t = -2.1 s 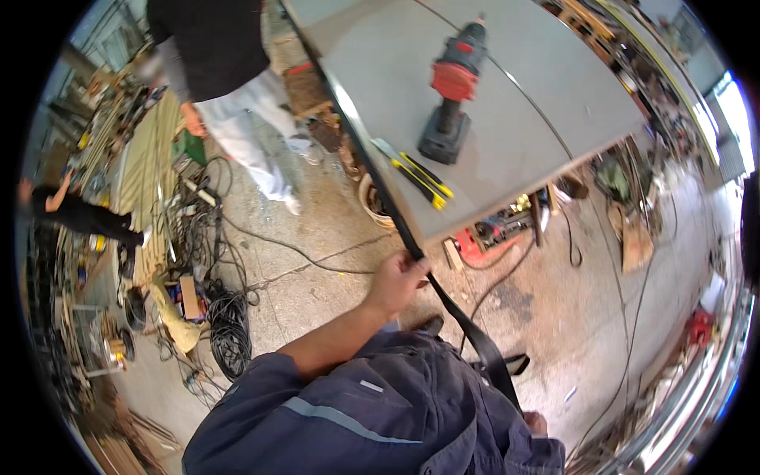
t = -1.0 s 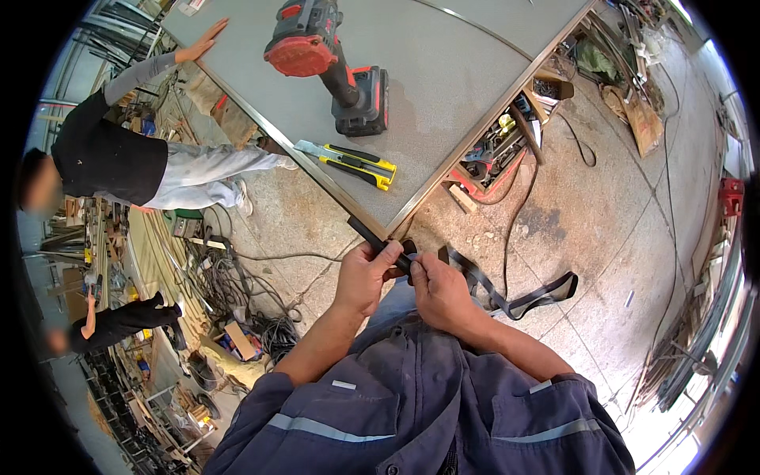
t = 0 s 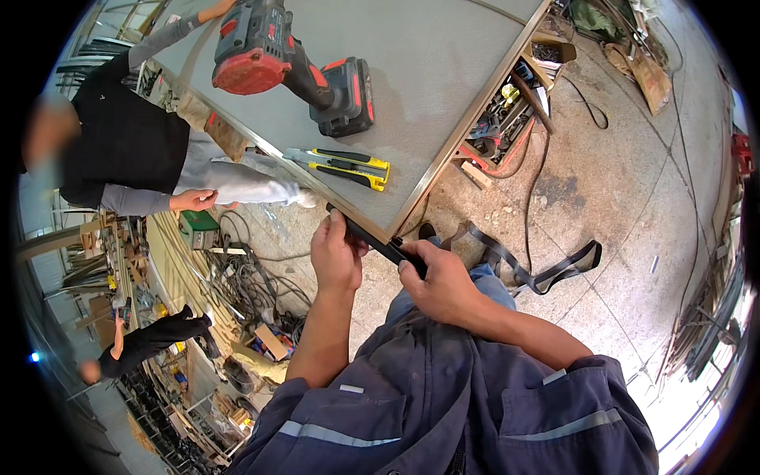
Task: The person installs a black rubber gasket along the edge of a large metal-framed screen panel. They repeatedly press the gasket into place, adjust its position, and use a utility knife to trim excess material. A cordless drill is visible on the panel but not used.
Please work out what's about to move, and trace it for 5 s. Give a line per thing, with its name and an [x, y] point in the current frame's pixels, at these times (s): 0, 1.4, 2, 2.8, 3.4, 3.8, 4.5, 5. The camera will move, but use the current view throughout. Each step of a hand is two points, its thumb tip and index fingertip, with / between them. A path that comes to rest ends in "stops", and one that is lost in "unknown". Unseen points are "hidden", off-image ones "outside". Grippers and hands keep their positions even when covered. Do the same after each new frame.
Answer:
black rubber gasket strip: [389, 252] [412, 266] [421, 271] [445, 281] [450, 278] [453, 275] [459, 278] [459, 273]
left hand: [333, 208]/[347, 214] [284, 172]/[293, 167] [382, 248]/[398, 242] [400, 237]/[416, 242] [401, 228]/[419, 234] [400, 225]/[417, 231] [404, 224]/[421, 229] [393, 214]/[413, 218]
right hand: [404, 264]/[406, 252] [471, 313]/[462, 293] [480, 318]/[470, 299] [514, 332]/[511, 297] [561, 350]/[558, 326] [573, 350]/[570, 329] [571, 367]/[579, 341] [587, 356]/[589, 337]

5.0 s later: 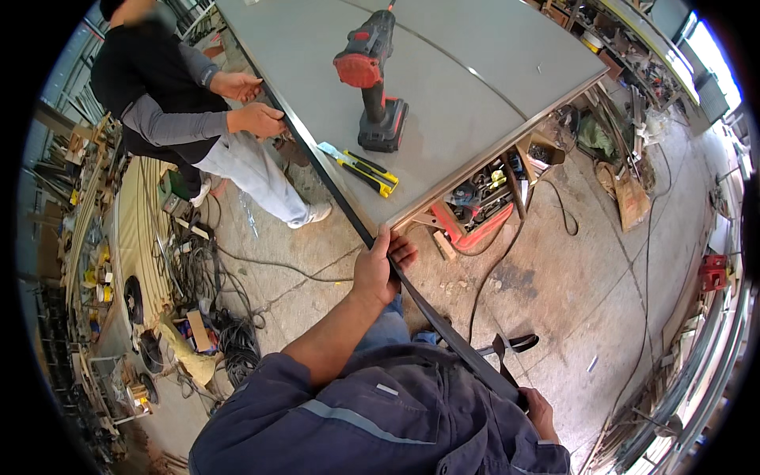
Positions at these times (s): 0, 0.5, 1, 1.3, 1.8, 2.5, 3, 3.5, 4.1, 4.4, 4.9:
black rubber gasket strip: [416, 297] [410, 288] [407, 285] [410, 289] [411, 291] [407, 288] [397, 292] [392, 284] [387, 284] [392, 285] [403, 287]
left hand: [381, 227]/[394, 237] [379, 224]/[394, 235] [380, 223]/[394, 233] [378, 224]/[393, 233] [380, 225]/[396, 233] [381, 227]/[395, 235] [369, 226]/[379, 234] [360, 217]/[371, 222] [357, 214]/[371, 219] [360, 215]/[372, 220] [377, 222]/[390, 232]
right hand: [516, 407]/[520, 390] [523, 406]/[524, 396] [523, 400]/[520, 395] [506, 423]/[503, 416] [515, 432]/[511, 423] [515, 421]/[519, 419] [496, 427]/[491, 419] [492, 428]/[486, 418] [481, 417]/[483, 411] [493, 426]/[493, 418] [508, 402]/[497, 401]

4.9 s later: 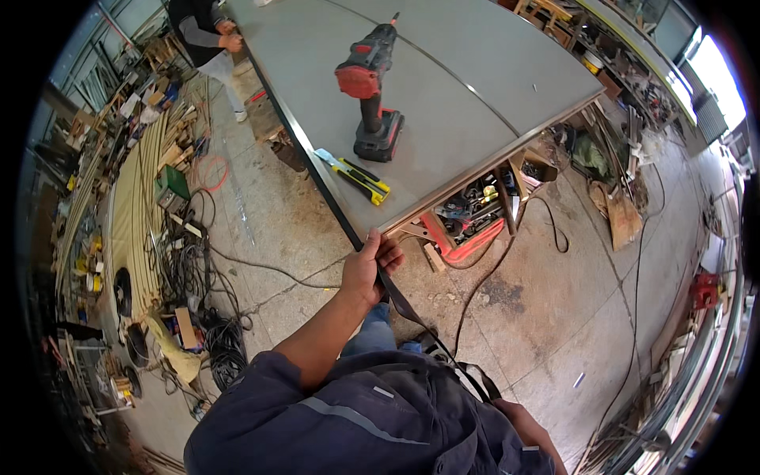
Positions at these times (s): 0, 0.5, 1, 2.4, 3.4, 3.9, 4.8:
left hand: [371, 228]/[383, 239] [383, 230]/[392, 242] [391, 239]/[394, 255] [377, 242]/[385, 254] [370, 236]/[382, 249] [377, 239]/[387, 254] [371, 235]/[385, 251]
right hand: [494, 411]/[483, 410] [481, 403]/[478, 391] [492, 406]/[489, 403] [495, 425]/[489, 413] [492, 414]/[485, 408] [488, 400]/[479, 395] [473, 394]/[466, 389]

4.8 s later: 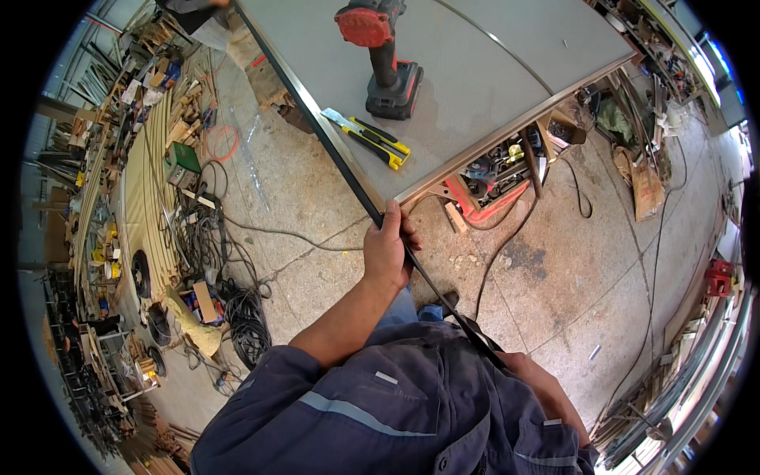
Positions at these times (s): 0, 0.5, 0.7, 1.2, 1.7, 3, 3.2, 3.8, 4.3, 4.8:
right hand: [493, 374]/[486, 368] [495, 369]/[494, 357] [491, 362]/[487, 349] [506, 403]/[498, 392] [514, 413]/[513, 404] [518, 406]/[517, 396] [518, 405]/[514, 395] [516, 404]/[512, 397] [512, 417]/[512, 407] [514, 414]/[510, 402]

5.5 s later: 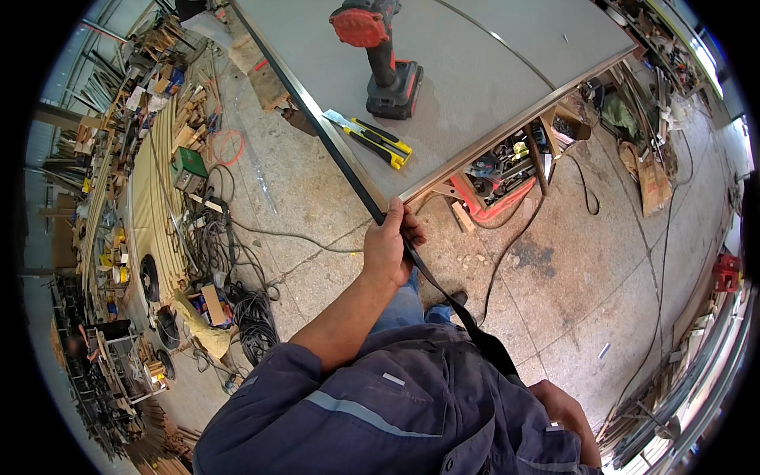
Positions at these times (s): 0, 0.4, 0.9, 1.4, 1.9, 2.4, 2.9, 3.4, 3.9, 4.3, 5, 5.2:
right hand: [523, 416]/[518, 405] [522, 397]/[531, 386] [525, 404]/[524, 398] [527, 405]/[521, 401] [512, 380]/[511, 374] [493, 356]/[492, 332] [490, 366]/[488, 353] [489, 367]/[495, 358] [479, 352]/[487, 341] [480, 354]/[489, 349] [474, 336]/[483, 332] [470, 332]/[480, 328]

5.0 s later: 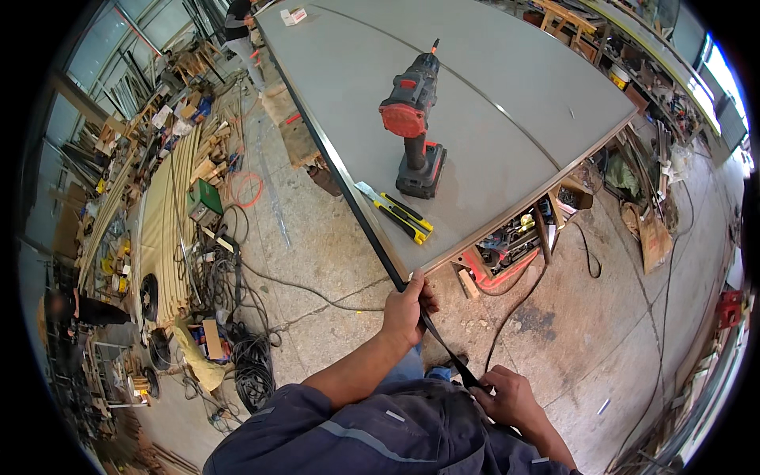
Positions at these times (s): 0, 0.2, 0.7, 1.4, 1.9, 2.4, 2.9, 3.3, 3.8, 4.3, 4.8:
black rubber gasket strip: [429, 324] [431, 325] [429, 330] [394, 291] [373, 279] [363, 274] [352, 267] [352, 265] [350, 260] [344, 259] [337, 260]
left hand: [416, 272]/[425, 284] [421, 275]/[428, 288] [421, 280]/[429, 293] [385, 279]/[401, 291] [326, 180]/[337, 184] [324, 168]/[331, 169] [318, 161]/[324, 162] [319, 160]/[324, 164] [315, 154]/[320, 157] [309, 146]/[314, 150] [298, 142]/[303, 145]
right hand: [475, 393]/[484, 389] [472, 389]/[481, 385] [460, 378]/[470, 365] [437, 337]/[439, 346] [418, 341]/[425, 343] [403, 323]/[414, 327] [397, 311]/[404, 316] [402, 312]/[402, 322] [405, 308]/[405, 315] [403, 311]/[409, 324] [401, 317]/[409, 324]

